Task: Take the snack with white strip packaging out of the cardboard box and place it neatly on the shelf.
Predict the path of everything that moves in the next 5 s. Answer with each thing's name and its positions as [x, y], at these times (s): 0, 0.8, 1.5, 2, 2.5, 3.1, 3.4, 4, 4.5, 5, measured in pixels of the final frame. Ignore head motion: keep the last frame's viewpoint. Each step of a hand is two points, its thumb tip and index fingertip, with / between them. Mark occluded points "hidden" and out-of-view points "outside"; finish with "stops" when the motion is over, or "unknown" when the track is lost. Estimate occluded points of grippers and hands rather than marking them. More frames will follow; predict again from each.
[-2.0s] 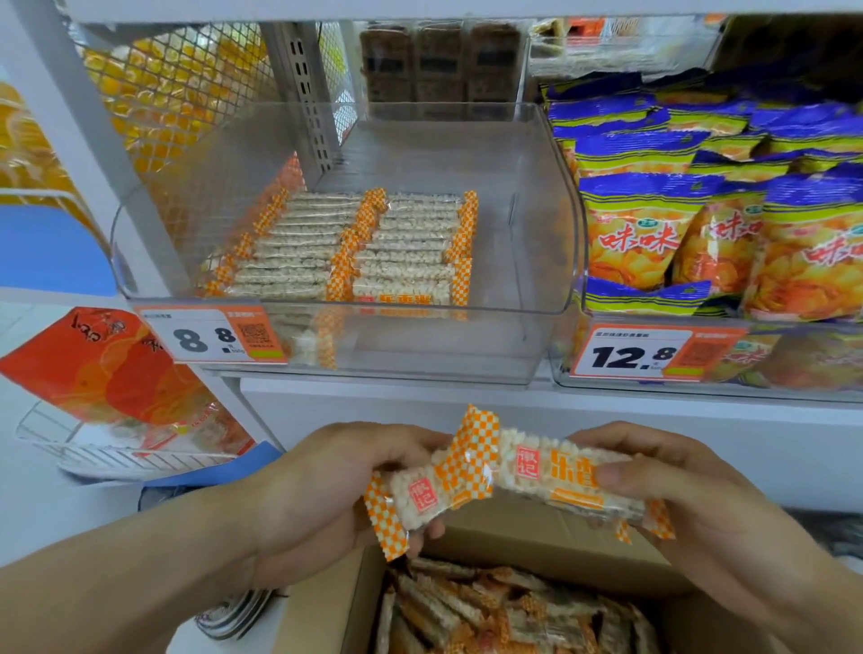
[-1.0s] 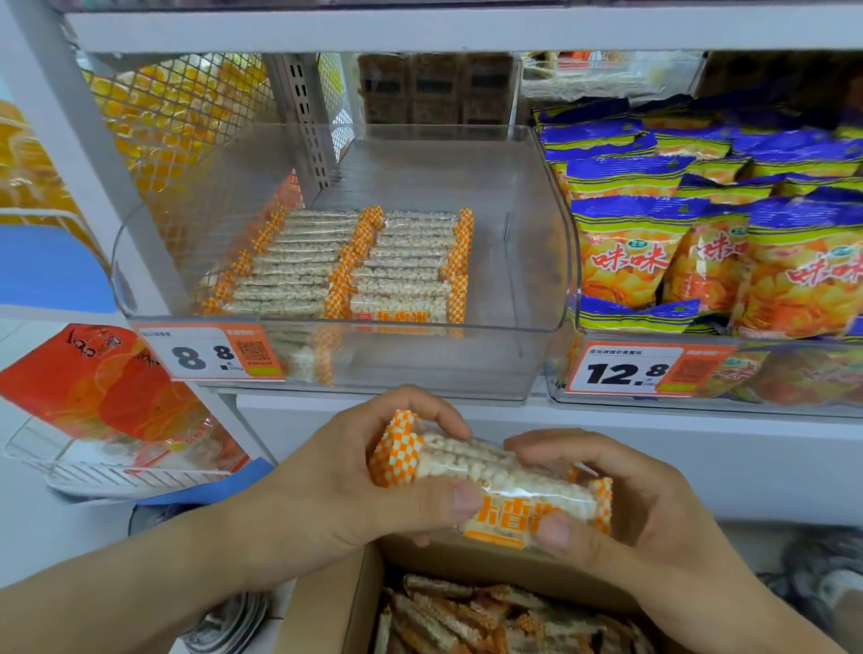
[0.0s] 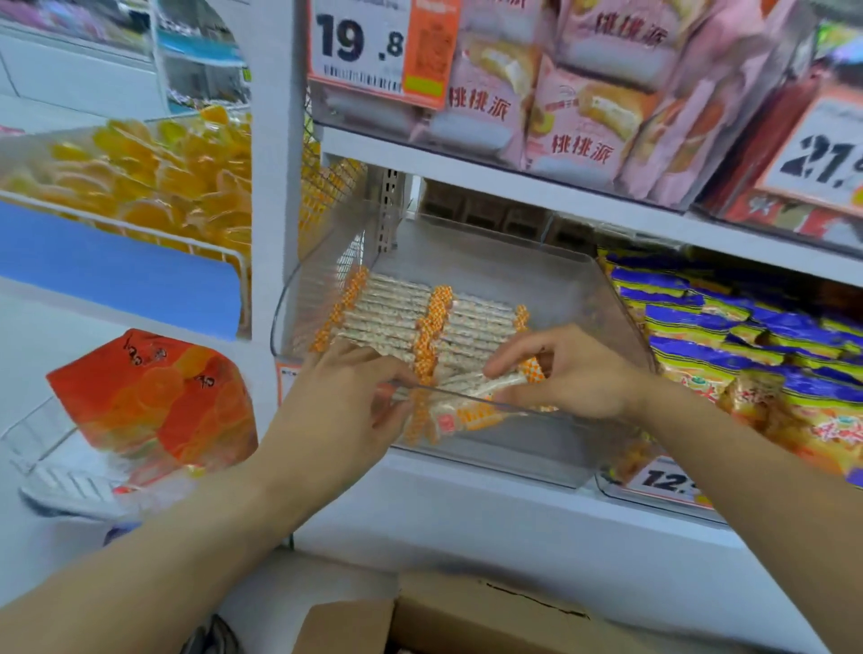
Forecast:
stack of orange-checkered rice bars: [475, 405] [475, 434] [470, 430] stops
left hand: [410, 401]/[415, 389] [417, 400]/[418, 390] outside outside outside outside outside outside outside outside
right hand: [494, 400]/[489, 377] [502, 419]/[501, 411] outside outside outside outside outside outside outside outside

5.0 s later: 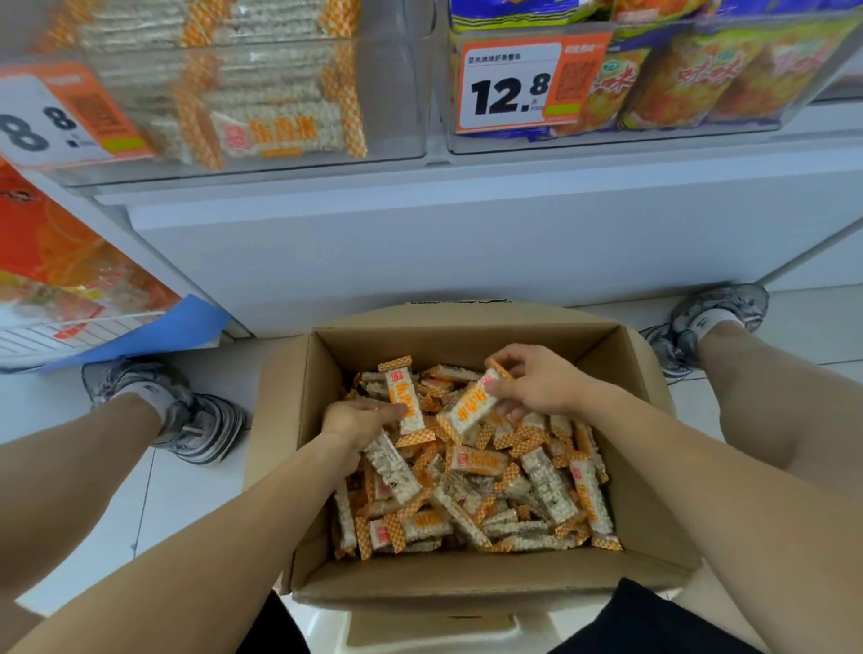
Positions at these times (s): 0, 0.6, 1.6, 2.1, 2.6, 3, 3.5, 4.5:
stack of orange-checkered rice bars: [472, 403] [444, 353] [437, 286] [436, 280] [446, 316] [447, 297] [451, 282] [455, 276]
left hand: [410, 404]/[392, 411] [410, 377]/[407, 362] [446, 272]/[443, 287] [448, 284]/[435, 289] [354, 319]/[351, 335] [380, 314]/[392, 283] [380, 298]/[381, 257] [400, 290]/[397, 285]
right hand: [487, 387]/[488, 370] [499, 308]/[488, 298] [447, 235]/[444, 228] [436, 278]/[437, 269] [435, 308]/[446, 302] [436, 290]/[447, 293] [452, 283]/[451, 272] [470, 271]/[454, 262]

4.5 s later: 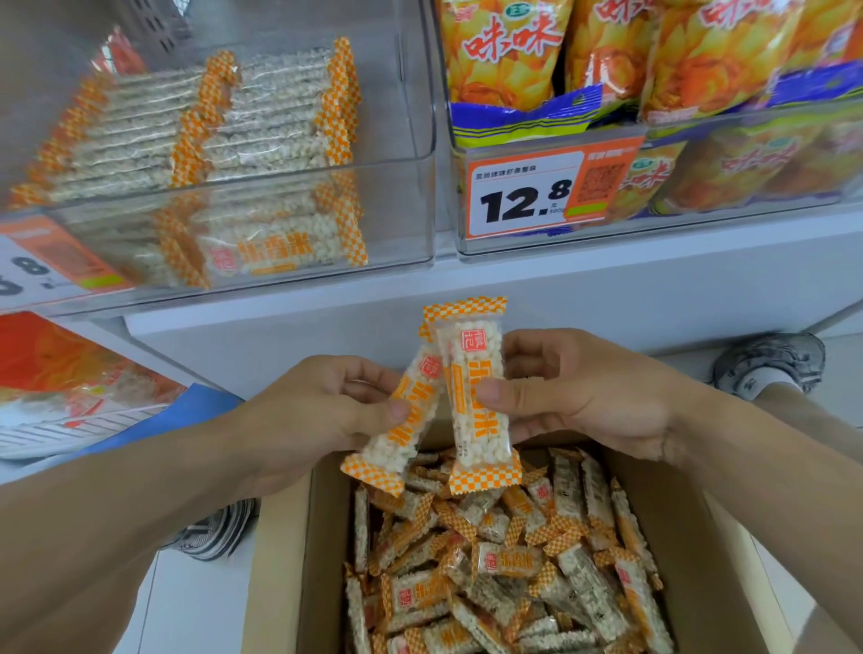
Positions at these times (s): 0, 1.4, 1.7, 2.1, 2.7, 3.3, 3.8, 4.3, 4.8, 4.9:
stack of orange-checkered rice bars: [472, 394] [408, 340] [385, 296] [273, 7] [330, 24] [363, 40] [364, 67] [397, 91] [375, 88] [374, 92]
left hand: [410, 415]/[407, 397] [389, 286]/[406, 310] [323, 218]/[372, 299] [30, 128]/[99, 60] [76, 205]/[102, 193] [52, 210]/[90, 168] [44, 206]/[82, 166] [48, 206]/[81, 172] [84, 213]/[76, 166] [41, 183]/[32, 154]
right hand: [490, 402]/[470, 371] [413, 394]/[420, 283] [365, 362]/[377, 254] [223, 86]/outside [292, 33]/outside [335, 54]/[365, 27] [339, 85]/[353, 75] [390, 104]/[382, 87] [338, 76]/[308, 26] [250, 58]/[248, 31]

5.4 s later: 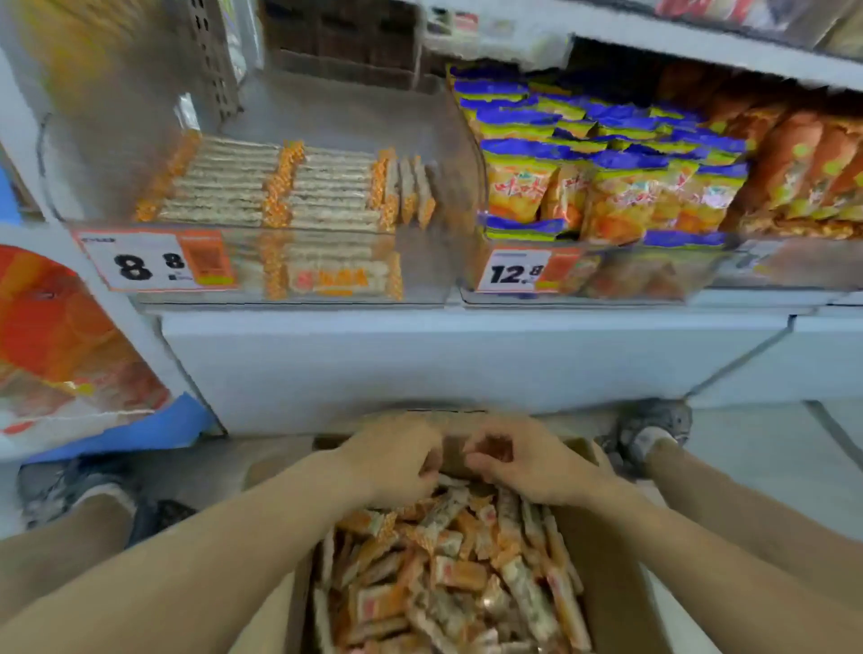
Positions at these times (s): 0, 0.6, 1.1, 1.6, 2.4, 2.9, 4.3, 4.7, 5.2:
stack of orange-checkered rice bars: hidden hidden [446, 526] [465, 530] [424, 520] [418, 510] [467, 358] [485, 367] [495, 373]
left hand: [439, 470]/[430, 470] [456, 578]/[452, 529] [427, 535]/[428, 520] [431, 518]/[444, 513] [426, 535]/[409, 533] [411, 520]/[405, 508] [438, 343]/[443, 341] [456, 354]/[440, 364] [452, 408]/[447, 389]
right hand: [466, 456]/[468, 462] [512, 584]/[505, 522] [513, 580]/[512, 525] [491, 551]/[501, 503] [451, 572]/[452, 512] [468, 550]/[454, 512] [528, 407]/[530, 377] [554, 391]/[554, 366] [600, 390]/[538, 351]

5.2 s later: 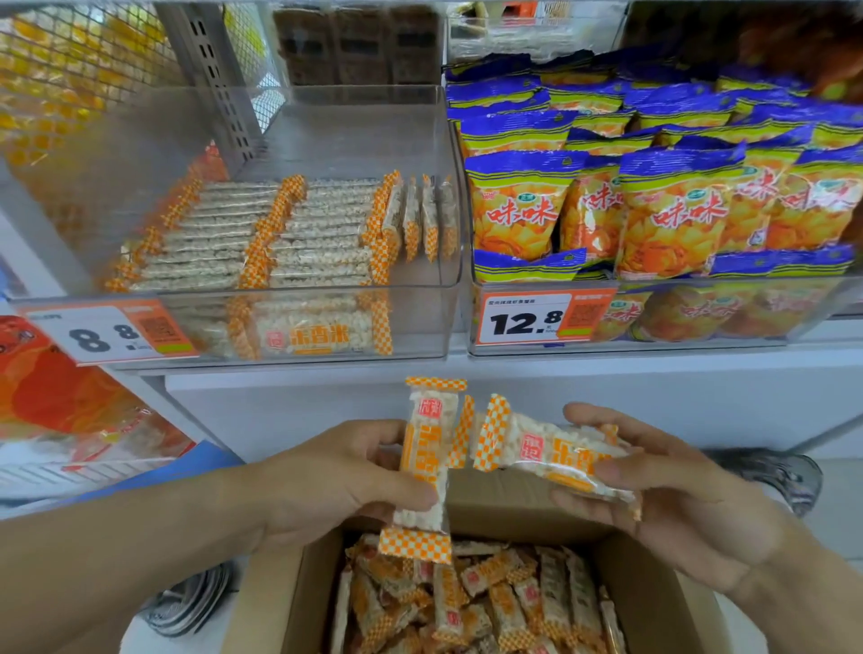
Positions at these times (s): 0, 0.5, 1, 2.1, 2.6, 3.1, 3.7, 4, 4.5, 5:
stack of orange-checkered rice bars: [492, 456] [438, 469] [429, 464] [469, 457] [433, 476] [335, 209] [363, 232] [367, 245] [389, 260] [406, 280]
left hand: [433, 503]/[442, 464] [438, 514]/[435, 470] [424, 503]/[423, 457] [461, 453]/[438, 352] [415, 469]/[414, 410] [246, 298]/[247, 215] [221, 304]/[240, 256] [225, 304]/[240, 254] [230, 302]/[245, 256] [256, 327]/[254, 287]
right hand: [628, 512]/[555, 422] [465, 524]/[467, 472] [454, 510]/[445, 468] [492, 499]/[483, 448] [452, 545]/[462, 459] [345, 255]/[369, 213] [384, 234]/[385, 217] [376, 253]/[379, 230] [362, 273]/[422, 247] [390, 264]/[393, 245]

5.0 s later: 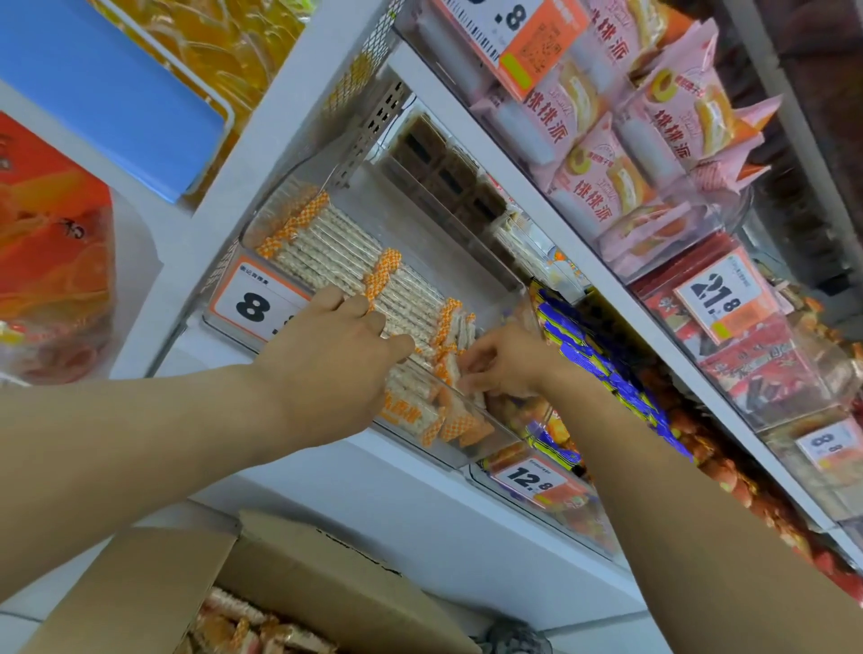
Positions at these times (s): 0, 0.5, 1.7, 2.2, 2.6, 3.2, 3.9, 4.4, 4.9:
stack of orange-checkered rice bars: hidden hidden hidden hidden outside outside [407, 651] [457, 644] [496, 533]
left hand: [383, 383]/[395, 350] [369, 391]/[380, 354] outside outside outside outside/[302, 651] [388, 650]/[374, 631] outside/[426, 601] [454, 521]/[436, 471]
right hand: [461, 383]/[462, 367] [474, 353]/[477, 339] outside outside outside outside outside/[435, 647] outside/[491, 600] [543, 596]/[533, 542]

